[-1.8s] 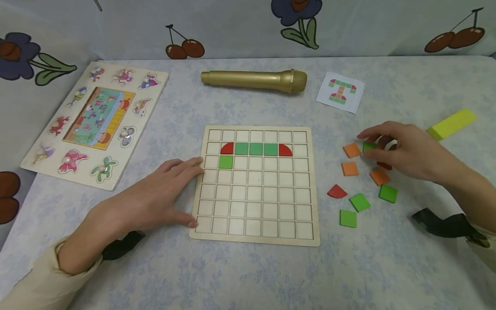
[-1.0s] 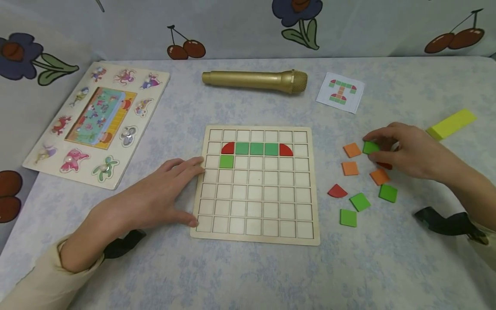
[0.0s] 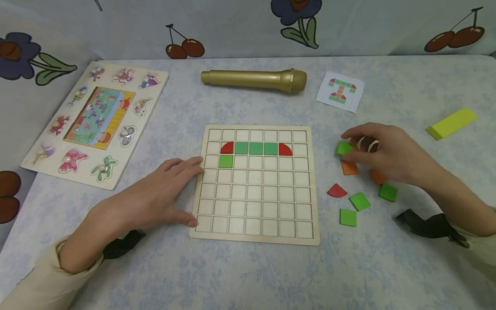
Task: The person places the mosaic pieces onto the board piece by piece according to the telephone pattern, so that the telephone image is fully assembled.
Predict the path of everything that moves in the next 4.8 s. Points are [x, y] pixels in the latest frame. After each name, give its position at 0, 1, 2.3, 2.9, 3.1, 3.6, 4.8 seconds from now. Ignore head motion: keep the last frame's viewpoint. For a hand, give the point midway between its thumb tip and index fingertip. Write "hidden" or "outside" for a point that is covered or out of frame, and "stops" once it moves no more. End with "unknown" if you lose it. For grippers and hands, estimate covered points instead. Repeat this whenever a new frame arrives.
green square tile: [345, 149] [286, 162] stops
orange square tile: [350, 168] [350, 168] [350, 168] [350, 168] [350, 167] [351, 171] [289, 161]
right hand: [347, 150] [288, 163] [318, 165] [356, 170] [359, 171] [357, 175] [295, 164]

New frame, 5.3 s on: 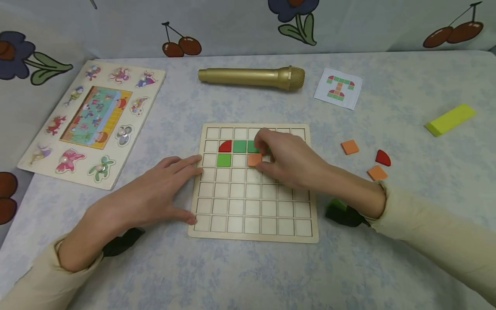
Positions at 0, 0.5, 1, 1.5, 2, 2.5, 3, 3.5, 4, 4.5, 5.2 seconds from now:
orange square tile: [350, 147] [350, 147] [350, 147] [350, 147] [350, 147] [350, 147] [350, 149] [351, 152] [349, 156] [315, 158] [254, 171]
right hand: [261, 159] [257, 161] [257, 161] [269, 162] [334, 155] [364, 156] [360, 154] [357, 157] [356, 160] [321, 163] [261, 175]

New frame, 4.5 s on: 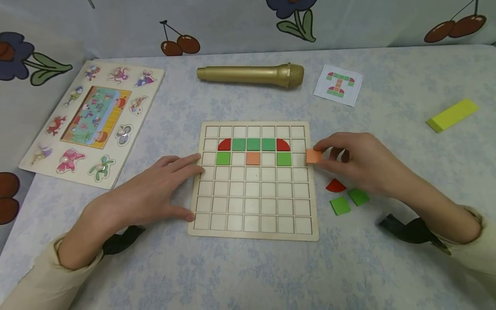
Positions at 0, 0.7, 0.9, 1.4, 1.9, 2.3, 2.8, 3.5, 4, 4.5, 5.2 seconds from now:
orange square tile: [314, 156] [253, 170] stops
orange square tile: [376, 171] [376, 171] [376, 171] [376, 171] [376, 171] [376, 171] [377, 171] [377, 170] [374, 171] [371, 171] [299, 176]
right hand: [320, 160] [260, 174] [258, 176] [260, 176] [260, 177] [279, 174] [333, 170] [378, 171] [377, 175] [374, 174] [303, 179]

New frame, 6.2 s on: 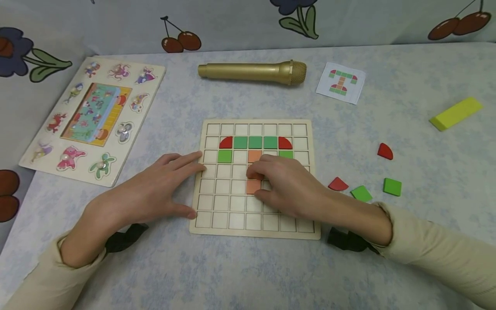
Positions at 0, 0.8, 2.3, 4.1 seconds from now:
red quarter-circle tile: [338, 184] [338, 184] [338, 184] [312, 177]
right hand: [257, 187] [258, 188] [349, 189] [311, 182]

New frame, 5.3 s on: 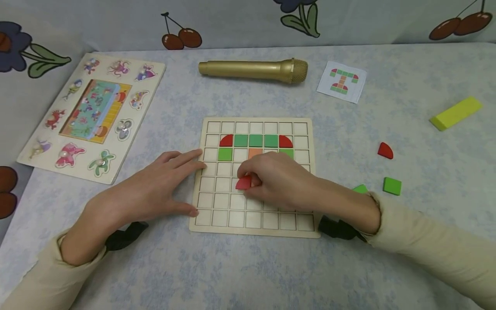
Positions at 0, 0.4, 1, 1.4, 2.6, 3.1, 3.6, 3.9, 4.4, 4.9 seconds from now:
red quarter-circle tile: [385, 151] [385, 151] [385, 151] [385, 151] hidden [385, 150] [382, 149] [358, 152] [295, 180] [268, 185]
right hand: [247, 189] [246, 188] [244, 189] [245, 188] [348, 157] [386, 153] [386, 152] [360, 160] [299, 186] [270, 191]

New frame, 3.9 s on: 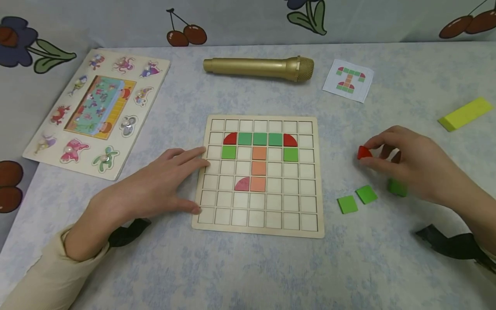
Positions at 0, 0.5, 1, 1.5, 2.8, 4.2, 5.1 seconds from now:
red quarter-circle tile: [364, 152] [300, 179] [272, 184] [273, 184] [274, 186] [274, 186] hidden
green square tile: [347, 204] [347, 204] [347, 204] [347, 204] [347, 204] [320, 197] [247, 198]
right hand: [367, 160] [304, 186] [274, 190] [276, 188] [329, 193] [325, 206] [249, 198]

